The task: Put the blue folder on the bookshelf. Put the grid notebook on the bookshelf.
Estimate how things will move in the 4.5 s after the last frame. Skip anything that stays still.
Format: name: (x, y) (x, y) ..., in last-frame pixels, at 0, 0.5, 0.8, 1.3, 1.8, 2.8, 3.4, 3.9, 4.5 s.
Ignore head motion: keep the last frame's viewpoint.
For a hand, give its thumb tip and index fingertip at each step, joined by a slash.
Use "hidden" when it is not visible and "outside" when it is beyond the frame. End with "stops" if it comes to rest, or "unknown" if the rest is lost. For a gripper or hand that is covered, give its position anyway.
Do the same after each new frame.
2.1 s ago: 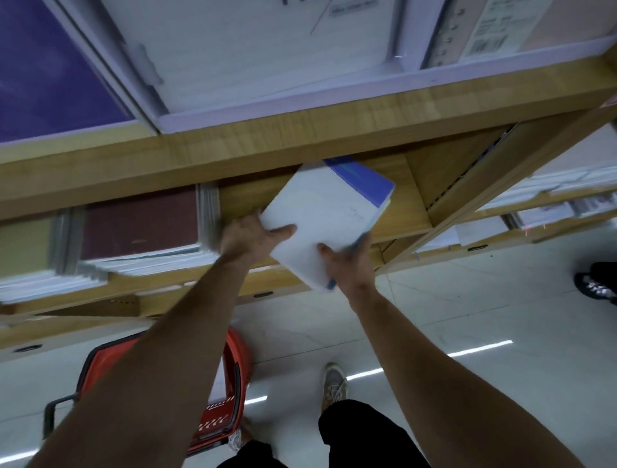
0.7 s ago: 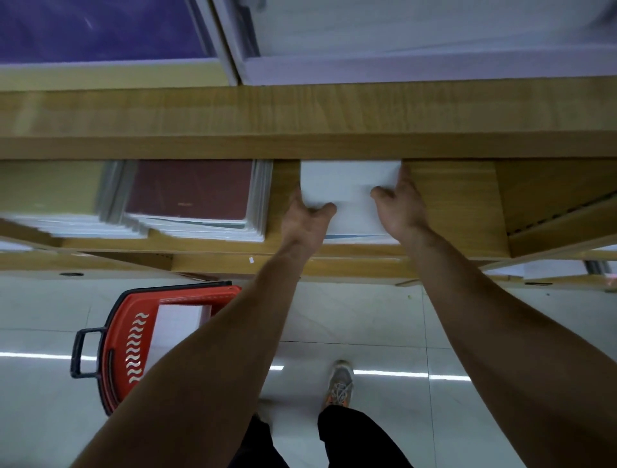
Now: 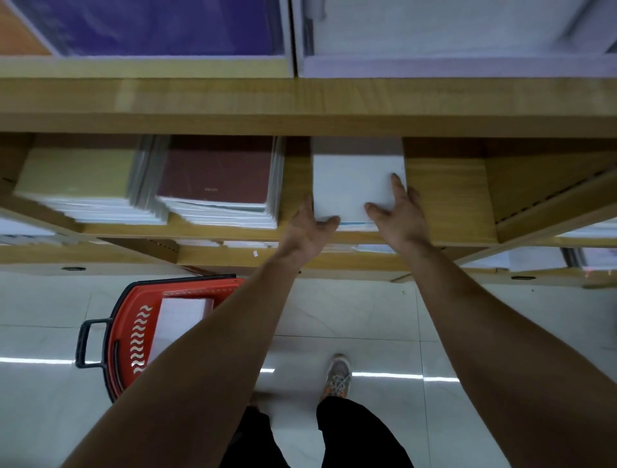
white grid notebook stack: (177, 326) (177, 326) (177, 326) (177, 326) (181, 328) (191, 326) (187, 330) (151, 330) (133, 329)
left hand: (338, 217)/(316, 199) (192, 370)/(178, 368) (128, 427)/(110, 442) (149, 365)/(135, 370) (169, 332)/(156, 340) (181, 332)/(169, 343) (172, 338)/(166, 353) (127, 344)/(145, 352) (115, 346)/(127, 349)
right hand: (366, 202)/(396, 173) (251, 330)/(275, 289) (168, 362)/(181, 324) (183, 336)/(192, 313) (197, 331)/(198, 304) (198, 336)/(212, 310) (189, 334)/(200, 303) (147, 329)/(148, 292) (133, 326)/(127, 288)

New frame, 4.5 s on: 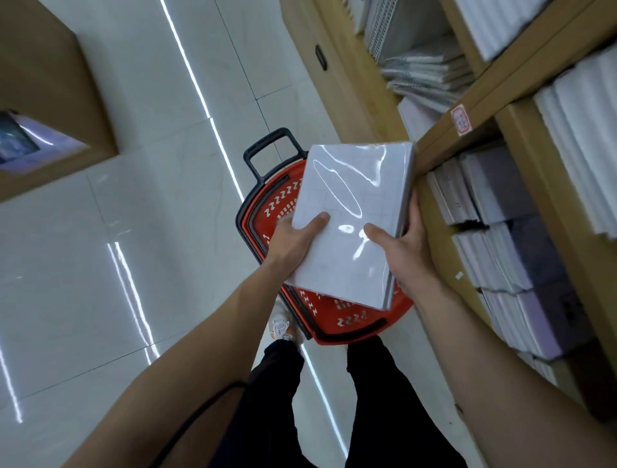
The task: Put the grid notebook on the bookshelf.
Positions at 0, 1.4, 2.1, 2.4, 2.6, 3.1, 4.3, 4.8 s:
white grid notebook stack: (351, 222) outside outside outside outside outside outside outside
right hand: (364, 230)/(401, 187) outside outside outside outside outside outside outside

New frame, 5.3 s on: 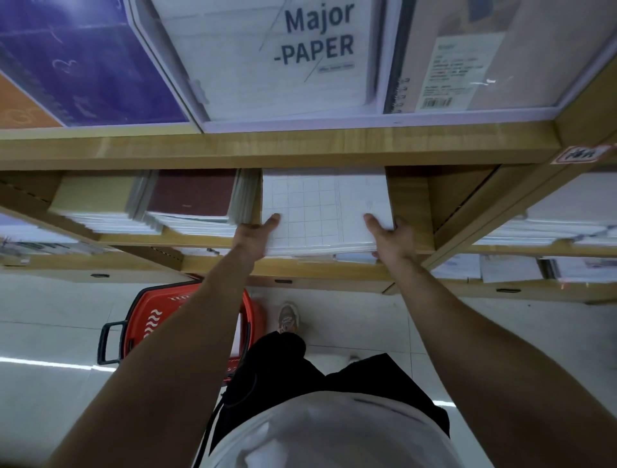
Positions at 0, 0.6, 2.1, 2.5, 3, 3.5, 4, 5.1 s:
white grid notebook stack: (326, 211) (317, 217) (312, 196) (309, 189) (312, 191) (310, 196) (312, 193) (316, 187)
left hand: (281, 210)/(266, 226) (289, 230)/(250, 226) (289, 204)/(271, 208) (289, 200)/(274, 201) (289, 206)/(280, 202) (289, 209)/(267, 215) (291, 199)/(278, 188) (281, 203)/(272, 214)
right hand: (366, 216)/(375, 218) (355, 206)/(374, 211) (328, 189)/(339, 187) (327, 194)/(336, 191) (327, 195)/(341, 186) (331, 209)/(341, 208) (323, 197)/(335, 192) (327, 204)/(333, 206)

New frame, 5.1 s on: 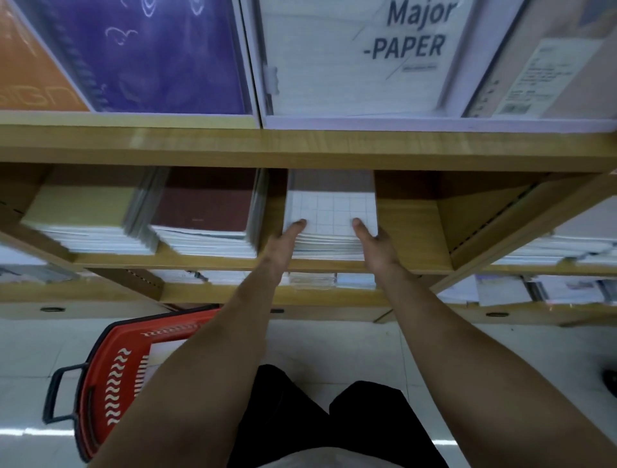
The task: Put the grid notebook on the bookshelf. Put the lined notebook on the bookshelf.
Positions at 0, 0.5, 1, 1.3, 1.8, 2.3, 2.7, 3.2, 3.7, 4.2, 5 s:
yellow-striped lined notebook stack: (165, 357) (165, 357) (165, 357) (165, 357) (165, 357) (168, 371) (168, 374) (163, 385) (170, 379) (166, 374) (149, 376)
left hand: (305, 218)/(287, 232) (279, 340)/(258, 329) outside outside (126, 405)/(113, 407) (174, 383)/(146, 381) (158, 383)/(146, 380) (154, 394)/(146, 394) (157, 387)/(149, 383) (151, 383)/(141, 377) (138, 380)/(136, 368)
right hand: (356, 219)/(356, 223) (322, 328)/(339, 292) (131, 447)/(159, 392) (76, 458)/(107, 406) (167, 386)/(177, 364) (208, 372)/(215, 353) (205, 368)/(213, 350) (184, 379)/(196, 370) (204, 375)/(210, 363) (210, 369)/(216, 348) (174, 364)/(177, 340)

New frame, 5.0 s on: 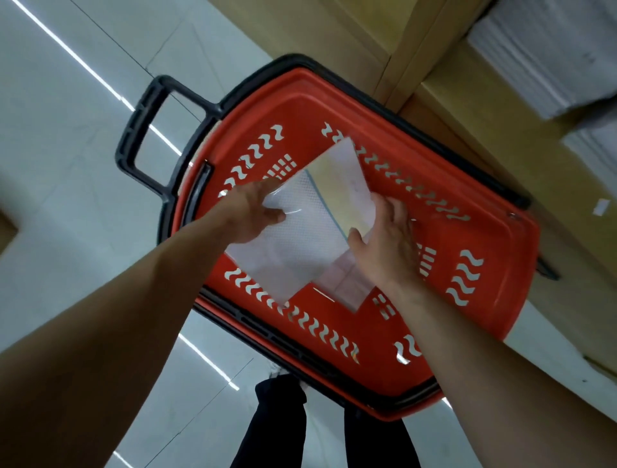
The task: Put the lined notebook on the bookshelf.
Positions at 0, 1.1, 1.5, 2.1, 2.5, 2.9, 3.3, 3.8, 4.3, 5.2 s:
yellow-striped lined notebook stack: (303, 220) (335, 231) (326, 236) (327, 240) (329, 236) (332, 233) (334, 232) (331, 231) (302, 257) (258, 328)
left hand: (283, 211)/(284, 182) (307, 258)/(274, 234) (331, 258)/(308, 277) (332, 262)/(309, 277) (340, 255)/(327, 268) (342, 256)/(323, 274) (332, 247)/(292, 276) (335, 242)/(289, 245) (301, 280)/(263, 267) (254, 371)/(218, 362)
right hand: (349, 230)/(375, 192) (380, 229)/(379, 217) (364, 221)/(360, 203) (354, 252)/(362, 209) (355, 244)/(362, 207) (358, 241)/(365, 208) (347, 237)/(364, 209) (340, 246)/(360, 215) (323, 277)/(337, 240) (273, 354)/(287, 294)

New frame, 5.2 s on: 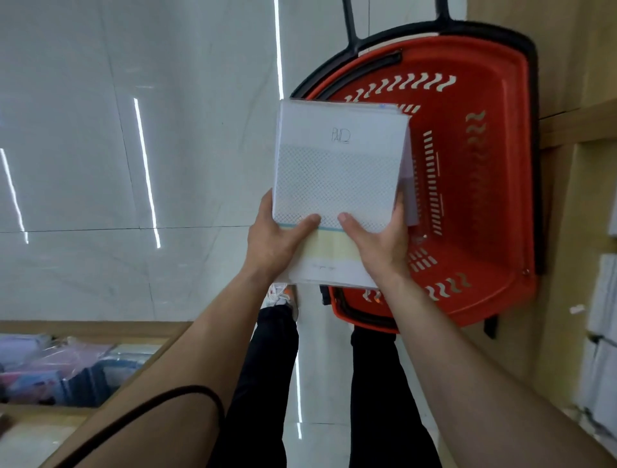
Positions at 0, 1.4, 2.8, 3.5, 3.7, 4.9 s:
yellow-striped lined notebook stack: (337, 193) hidden outside outside outside outside

